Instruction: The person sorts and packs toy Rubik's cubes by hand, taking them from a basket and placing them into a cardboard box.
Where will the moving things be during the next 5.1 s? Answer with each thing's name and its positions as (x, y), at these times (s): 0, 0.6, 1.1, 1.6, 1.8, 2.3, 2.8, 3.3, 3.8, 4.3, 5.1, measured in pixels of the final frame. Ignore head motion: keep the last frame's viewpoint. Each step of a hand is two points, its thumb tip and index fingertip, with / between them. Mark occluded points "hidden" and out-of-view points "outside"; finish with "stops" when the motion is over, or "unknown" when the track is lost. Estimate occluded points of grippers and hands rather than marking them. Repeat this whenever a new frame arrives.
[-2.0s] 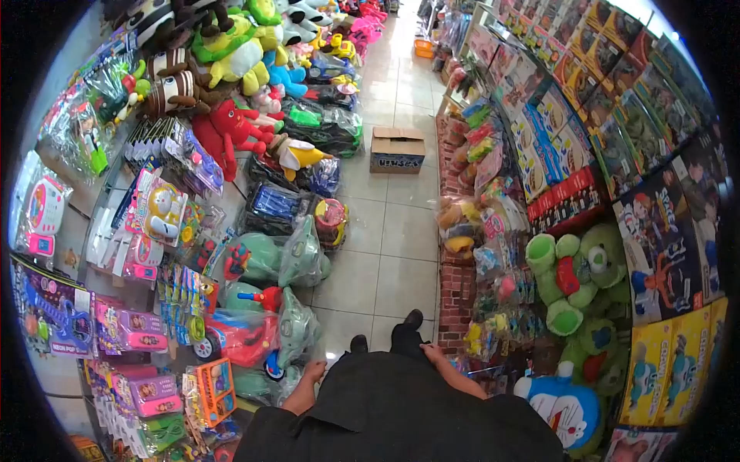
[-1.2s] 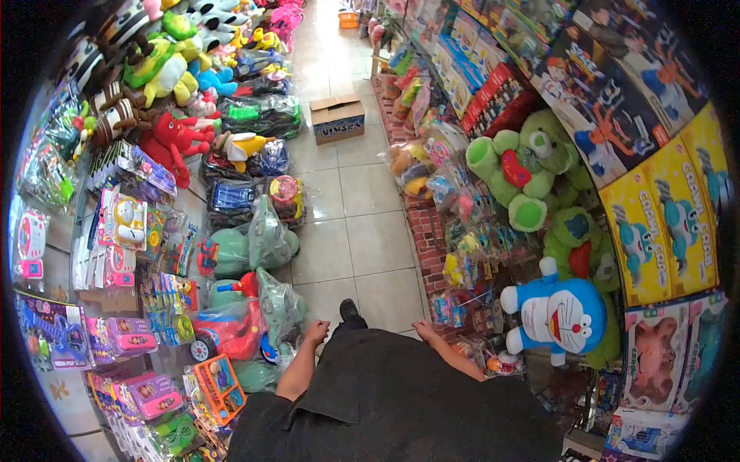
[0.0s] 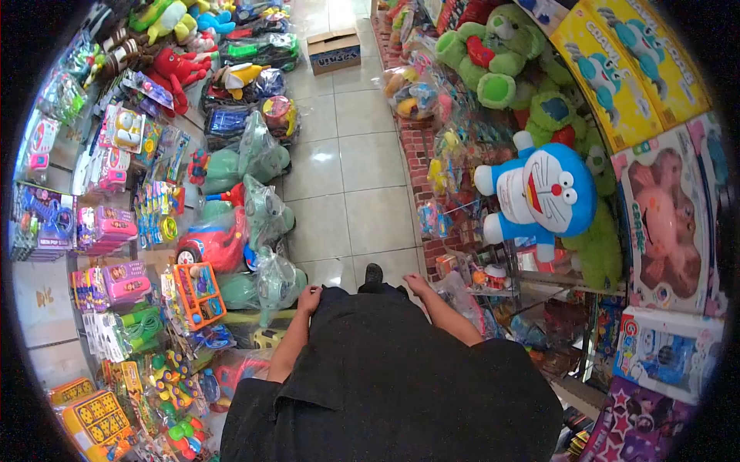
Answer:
left hand: (321, 289)/(317, 288) (315, 322)/(313, 321) (310, 354)/(308, 354) (317, 362)/(317, 362) (321, 363)/(321, 362) (338, 366)/(337, 365) (351, 390)/(348, 389) (353, 400)/(350, 399) (340, 409)/(339, 407) (339, 420)/(338, 419) (343, 437)/(343, 435)
right hand: (401, 275)/(404, 279) (389, 304)/(392, 309) (384, 336)/(388, 338) (394, 350)/(397, 352) (397, 355)/(402, 355) (410, 355)/(414, 357) (418, 359)/(422, 358) (423, 364)/(427, 361) (401, 381)/(404, 378) (401, 386)/(406, 384) (395, 408)/(400, 404)

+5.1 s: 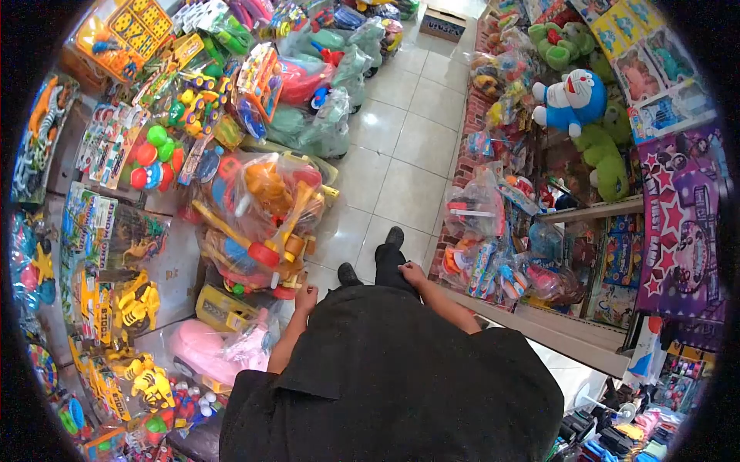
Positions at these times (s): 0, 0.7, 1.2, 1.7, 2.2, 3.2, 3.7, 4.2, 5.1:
left hand: (316, 287)/(315, 288) (327, 306)/(324, 308) (345, 326)/(342, 328) (371, 333)/(368, 334) (371, 343)/(369, 345) (351, 375)/(352, 375) (365, 387)/(365, 385) (373, 402)/(372, 401) (444, 393)/(447, 389)
right hand: (397, 266)/(400, 270) (398, 277)/(402, 278) (408, 281)/(411, 282) (421, 291)/(423, 290) (414, 290)/(415, 286) (396, 312)/(400, 310) (397, 338)/(404, 332) (395, 357)/(400, 352) (383, 350)/(380, 340)

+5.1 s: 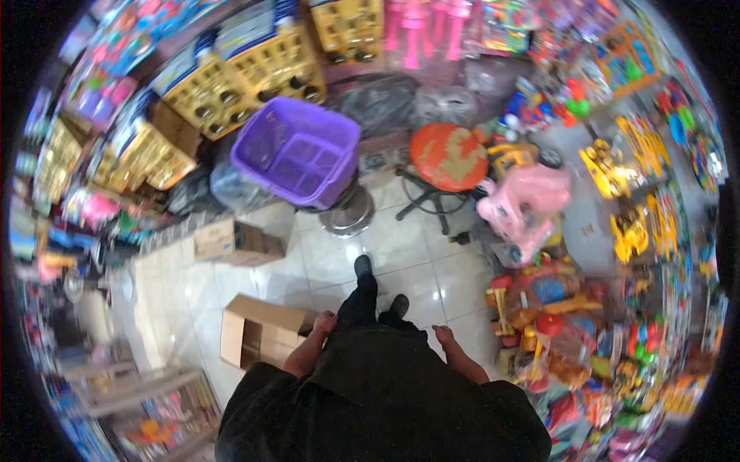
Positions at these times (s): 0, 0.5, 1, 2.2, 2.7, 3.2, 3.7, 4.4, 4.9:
large open cardboard box: (266, 335) (266, 335) (263, 352) (268, 336) (288, 321) (239, 305) (237, 197) (522, 197) (506, 254)
left hand: (338, 316)/(335, 317) (327, 344)/(325, 346) (309, 364)/(308, 368) (284, 370)/(282, 375) (277, 364)/(275, 368) (172, 339)/(160, 337) (114, 202)/(114, 195) (479, 116)/(480, 119) (471, 174)/(468, 166)
right hand: (431, 326)/(434, 329) (404, 292)/(409, 290) (350, 309)/(355, 303) (295, 312)/(288, 310) (336, 286)/(323, 280) (298, 296)/(284, 284) (376, 258)/(375, 249) (550, 297)/(549, 286) (547, 332)/(556, 332)

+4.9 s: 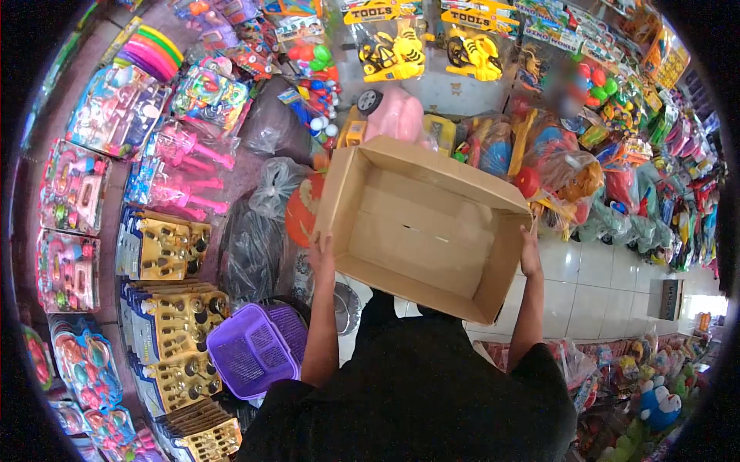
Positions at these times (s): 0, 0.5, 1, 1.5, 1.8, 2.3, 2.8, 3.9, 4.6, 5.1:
large open cardboard box: (422, 231) (382, 212) (299, 190) (304, 203) (298, 203) (292, 215) stops
left hand: (328, 237)/(321, 232) (310, 233)/(309, 222) (250, 232)/(250, 226) (259, 246)/(258, 238) (256, 242)/(249, 239) (272, 227)/(268, 220) (342, 281)/(341, 284) (373, 350)/(376, 352) (409, 396)/(410, 396) (446, 412)/(450, 408)
right hand: (522, 227)/(529, 211) (464, 184)/(475, 174) (350, 173)/(355, 157) (349, 202)/(361, 190) (344, 208)/(357, 198) (394, 274)/(402, 277) (384, 251)/(387, 252) (377, 264)/(380, 263) (400, 341)/(402, 340) (386, 403)/(388, 399)

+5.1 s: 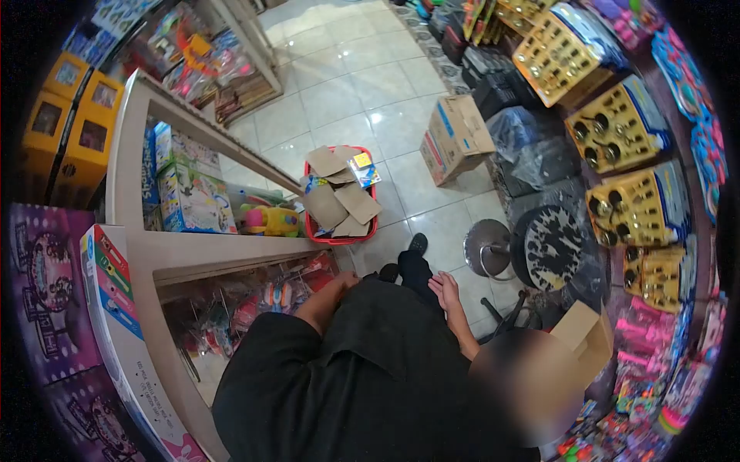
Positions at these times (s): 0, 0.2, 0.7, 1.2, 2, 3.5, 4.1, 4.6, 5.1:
red plastic basket: (341, 196) (341, 196) (341, 196) (341, 196) (346, 200) (574, 268) (586, 253) stops
Rubik's cube on blue card: (357, 203) (357, 203) (357, 203) (357, 203) (357, 203) (357, 203) (357, 203) (611, 272) (632, 273)
left hand: (362, 281)/(356, 279) (354, 280)/(349, 280) (309, 229)/(311, 231) (296, 195)/(298, 202) (297, 186)/(310, 189) (577, 217)/(572, 230) (588, 203)/(582, 208) (618, 214)/(620, 209) (631, 267)/(640, 265)
right hand: (442, 273)/(438, 271) (428, 251)/(424, 251) (416, 211)/(417, 213) (388, 194)/(389, 198) (369, 189)/(372, 187) (597, 303)/(594, 297) (603, 287)/(600, 284) (603, 284)/(616, 283) (634, 284)/(636, 276)

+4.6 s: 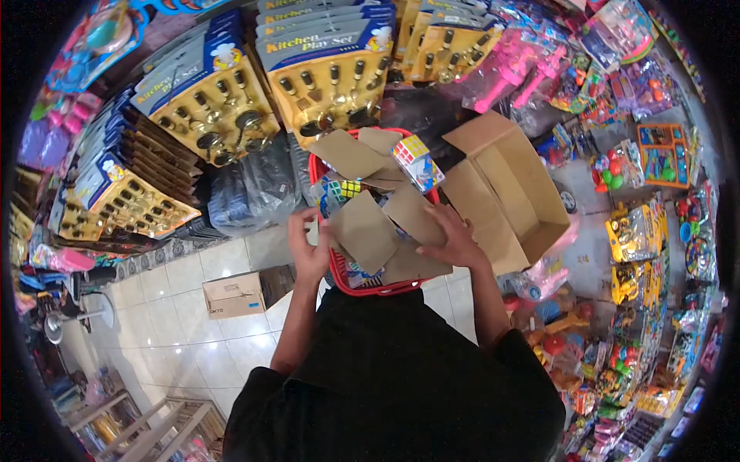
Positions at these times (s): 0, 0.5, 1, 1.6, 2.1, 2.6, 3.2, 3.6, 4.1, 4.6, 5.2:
Rubik's cube on blue card: (414, 215) (426, 232) (380, 254) (272, 233) (291, 235) (355, 236) (324, 245) (328, 257) (467, 270) (506, 272) (528, 239)
Rubik's cube on blue card: (363, 231) (363, 231) (363, 231) (351, 230) (372, 224) (391, 228) (339, 237) (345, 245) (480, 272) (513, 273) (536, 242)
Rubik's cube on blue card: (410, 264) (410, 264) (410, 264) (410, 264) (410, 264) (410, 264) (403, 248) (424, 257) (481, 284) (488, 286) (509, 269)
left hand: (327, 223)/(320, 211) (416, 236)/(420, 207) (362, 247)/(363, 237) (258, 257)/(263, 246) (274, 257)/(280, 239) (372, 260)/(357, 233) (325, 263)/(317, 246) (333, 273)/(322, 255) (474, 290)/(467, 265) (501, 297)/(501, 274) (523, 253)/(522, 243)
right hand: (428, 240)/(433, 208) (447, 226)/(435, 219) (393, 231)/(386, 223) (359, 267)/(362, 221) (406, 231)/(399, 222) (425, 238)/(419, 226) (436, 277)/(428, 261) (478, 263)/(472, 257) (538, 296)/(531, 287) (558, 284)/(556, 276) (580, 278)/(598, 244)

